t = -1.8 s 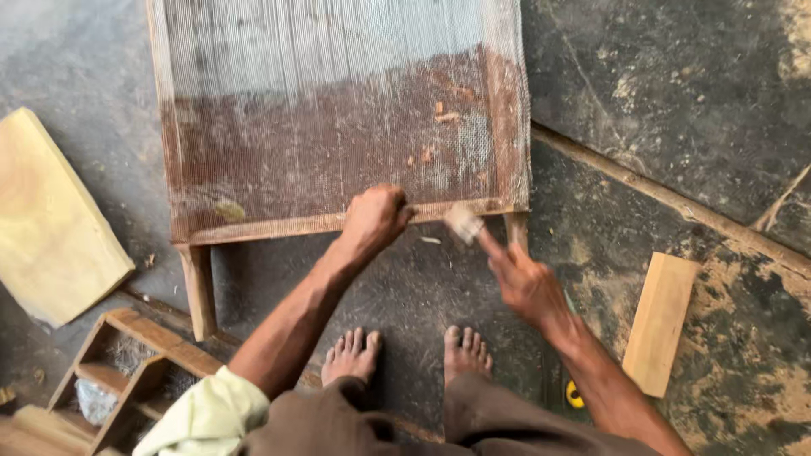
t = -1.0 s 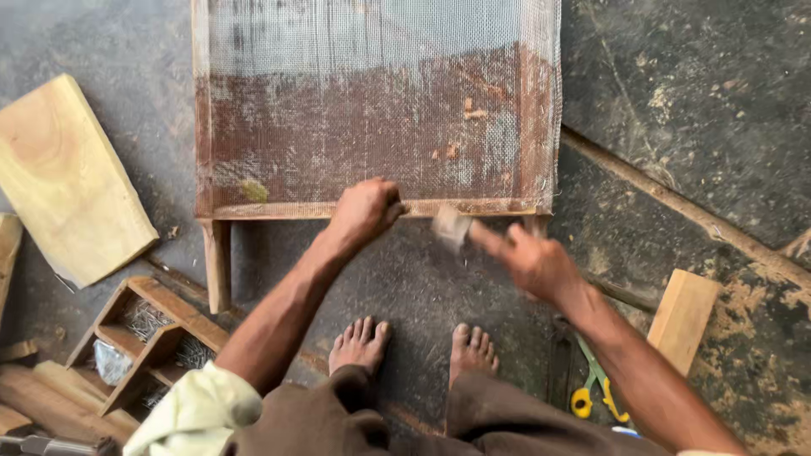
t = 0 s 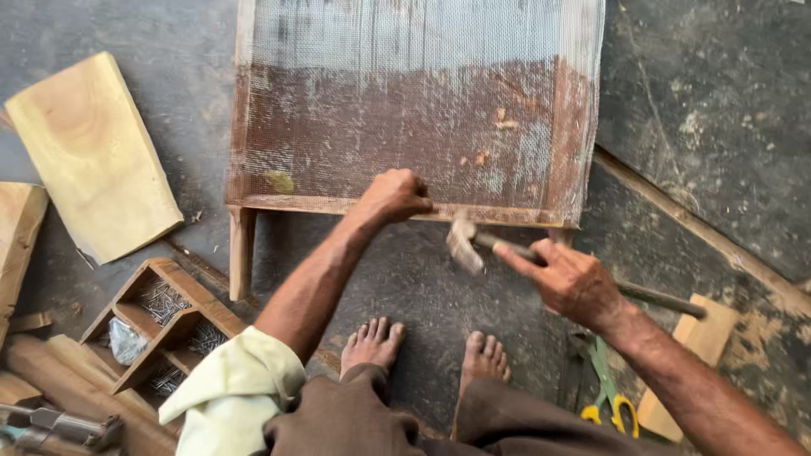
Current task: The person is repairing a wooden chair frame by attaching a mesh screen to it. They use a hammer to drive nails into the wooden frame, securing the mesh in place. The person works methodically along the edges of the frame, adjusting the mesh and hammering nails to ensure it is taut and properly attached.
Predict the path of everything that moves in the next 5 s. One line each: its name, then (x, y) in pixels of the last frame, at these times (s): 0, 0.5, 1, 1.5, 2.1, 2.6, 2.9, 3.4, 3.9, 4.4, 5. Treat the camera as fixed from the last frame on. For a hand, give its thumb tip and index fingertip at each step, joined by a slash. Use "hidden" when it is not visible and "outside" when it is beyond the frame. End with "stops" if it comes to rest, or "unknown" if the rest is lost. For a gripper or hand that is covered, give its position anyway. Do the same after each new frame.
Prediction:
claw hammer: (520, 256) (489, 240) (461, 217) (465, 266) (438, 216) (431, 239) (448, 216) (474, 295) (459, 280) (422, 262) (412, 186)
left hand: (425, 206)/(417, 202) (420, 201)/(412, 203) (378, 213)/(365, 204) (388, 209)/(373, 201) (364, 214)/(347, 208) (365, 210)/(356, 203) (366, 212)/(354, 197) (400, 227)/(391, 179) (357, 156)/(355, 150) (302, 258)/(300, 222) (300, 267)/(290, 262)
right hand: (529, 259)/(496, 245) (507, 256)/(490, 226) (499, 244)/(470, 221) (478, 262)/(452, 241) (465, 249)/(447, 224) (463, 254)/(434, 234) (467, 254)/(444, 225) (497, 319)/(475, 292) (475, 289)/(445, 271) (442, 258)/(405, 255) (432, 222)/(405, 204)

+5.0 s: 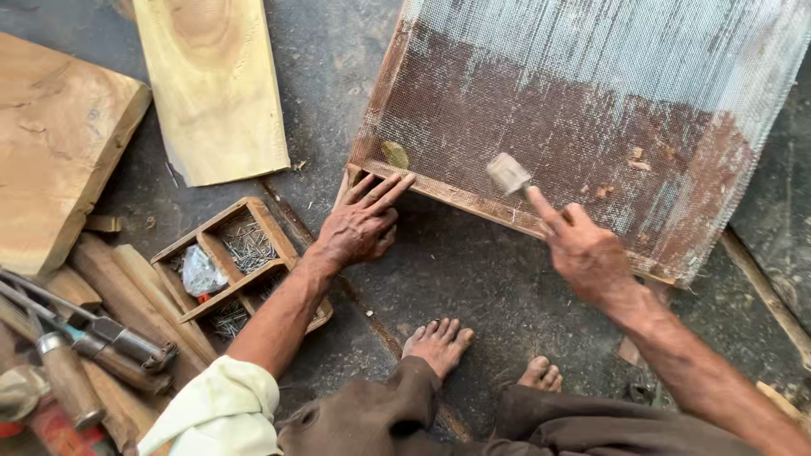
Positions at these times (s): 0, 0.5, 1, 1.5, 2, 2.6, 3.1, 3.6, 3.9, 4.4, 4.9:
claw hammer: (530, 194) (529, 258) (506, 236) (489, 254) (500, 245) (472, 218) (449, 196) (463, 159) (417, 182) (409, 163) (491, 193)
left hand: (386, 235)/(378, 228) (389, 234)/(379, 224) (389, 233)/(383, 220) (390, 233)/(384, 219) (388, 234)/(381, 224) (385, 232)/(381, 220) (369, 182)/(345, 159) (352, 174)/(346, 150) (344, 182)/(341, 158) (340, 186)/(339, 164) (284, 225)/(277, 216)
right hand: (536, 235)/(518, 209) (537, 259)/(526, 233) (540, 265)/(515, 243) (517, 251)/(481, 243) (520, 249)/(505, 233) (488, 228)/(471, 199) (491, 221)/(464, 200) (489, 199)/(466, 170) (465, 212)/(429, 193) (441, 200)/(414, 172) (500, 221)/(492, 173)

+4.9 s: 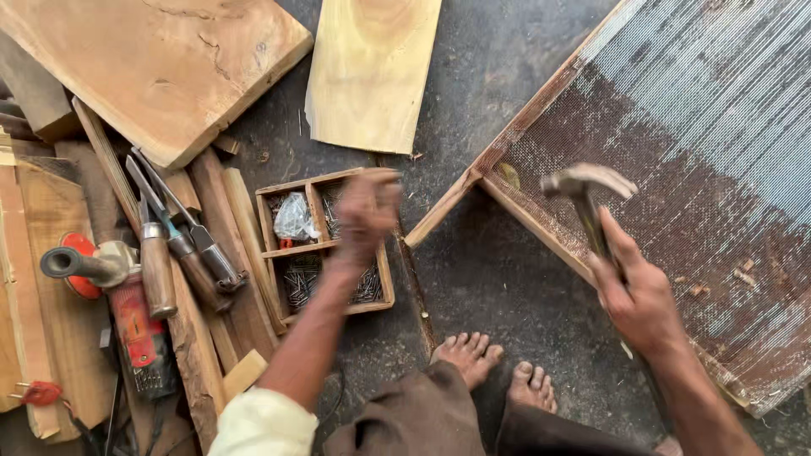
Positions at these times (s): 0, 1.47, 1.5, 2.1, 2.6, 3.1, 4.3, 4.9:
claw hammer: (598, 241) (578, 224) (577, 221) (537, 187) (535, 187) (553, 182) (543, 179) (533, 140)
left hand: (394, 190)/(392, 180) (490, 162)/(488, 154) (490, 164)/(488, 156) (492, 173)/(491, 166) (453, 153)/(454, 134) (465, 181)/(463, 160) (452, 218)/(449, 192) (449, 215)/(445, 189)
right hand: (595, 270)/(607, 223) (580, 266)/(594, 215) (578, 260)/(592, 209) (541, 236)/(542, 191) (549, 230)/(549, 186) (547, 233)/(555, 192) (544, 226)/(557, 183) (548, 206)/(550, 154)

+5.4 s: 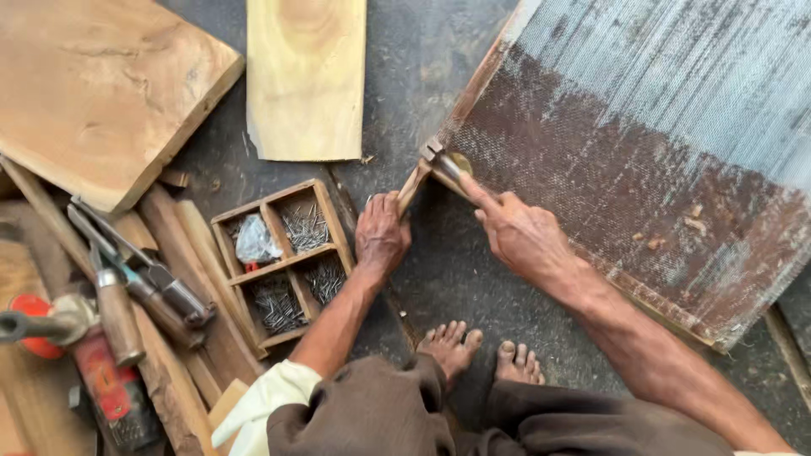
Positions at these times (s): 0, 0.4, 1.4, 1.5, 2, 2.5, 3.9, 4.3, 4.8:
claw hammer: (457, 177) (472, 171) (526, 194) (517, 183) (543, 202) (574, 336) outside outside outside
wooden frame with wire mesh: (646, 149) (646, 149) (646, 149) (646, 149) (646, 149) (662, 198) outside stops
left hand: (405, 209)/(396, 187) (405, 209)/(395, 189) (399, 197)/(388, 177) (397, 198)/(388, 176) (395, 198)/(385, 176) (412, 175)/(396, 177) (546, 270)/(537, 275) (621, 388)/(605, 363) (617, 384)/(608, 361)
right hand: (484, 212)/(469, 166) (476, 216)/(476, 177) (498, 219)/(496, 180) (502, 218)/(503, 174) (506, 233)/(509, 192) (524, 354)/(529, 322) (534, 395)/(538, 381) (705, 427)/(688, 416) (669, 389)/(651, 371)

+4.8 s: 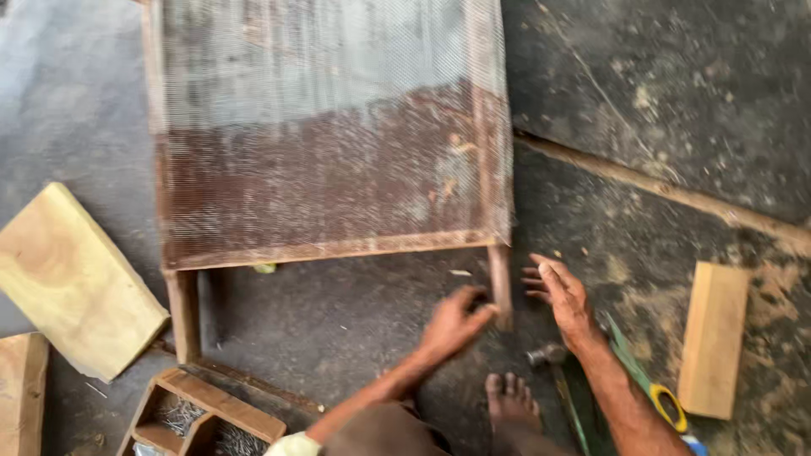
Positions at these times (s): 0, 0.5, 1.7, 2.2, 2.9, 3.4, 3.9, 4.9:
wooden frame with wire mesh: (329, 120) (329, 120) (329, 120) (264, 103) (308, 116) (270, 25) (283, 36) (435, 62)
left hand: (495, 309)/(486, 292) (503, 245)/(494, 218) (279, 291)/(284, 281) (209, 281)/(243, 271) (196, 217)/(223, 212) (349, 262)/(322, 230) (437, 197)/(421, 153) (482, 292)/(495, 241)
right hand: (544, 270)/(533, 262) (567, 392)/(574, 380) (504, 268)/(522, 253) (538, 267)/(541, 264) (455, 349)/(440, 345) (435, 244)/(427, 255) (509, 20)/(466, 23) (552, 206)/(517, 196)

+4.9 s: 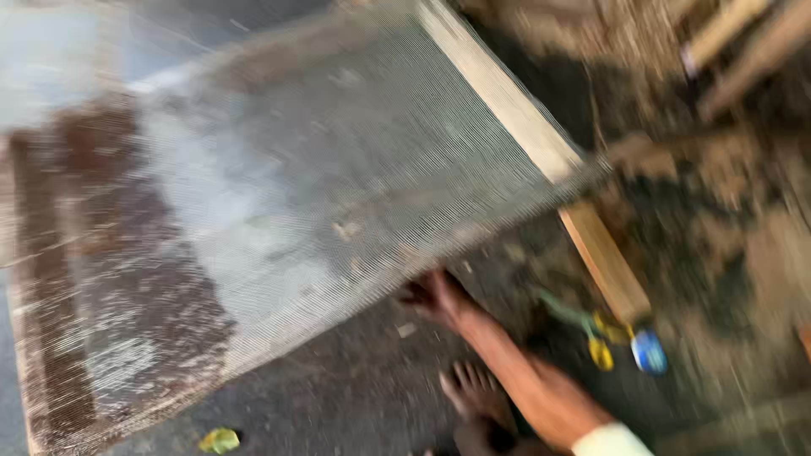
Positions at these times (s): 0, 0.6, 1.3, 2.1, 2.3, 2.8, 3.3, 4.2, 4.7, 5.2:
wooden frame with wire mesh: (272, 203) (284, 198) (344, 192) (300, 217) (292, 238) stops
left hand: (413, 359)/(399, 311) (363, 314)/(342, 270) (350, 329)/(354, 311) (365, 360)/(362, 341) (268, 420)/(251, 405) (193, 451)/(184, 437) (192, 443)/(181, 438) (197, 433)/(182, 435) (222, 417)/(162, 387) (247, 405)/(233, 404)
right hand: (430, 259)/(403, 264) (459, 343)/(448, 350) (409, 320)/(395, 293) (415, 321)/(403, 303) (368, 365)/(343, 343) (284, 398)/(259, 394) (257, 402)/(257, 395) (226, 415)/(230, 407) (242, 406)/(232, 394) (267, 396)/(263, 387)

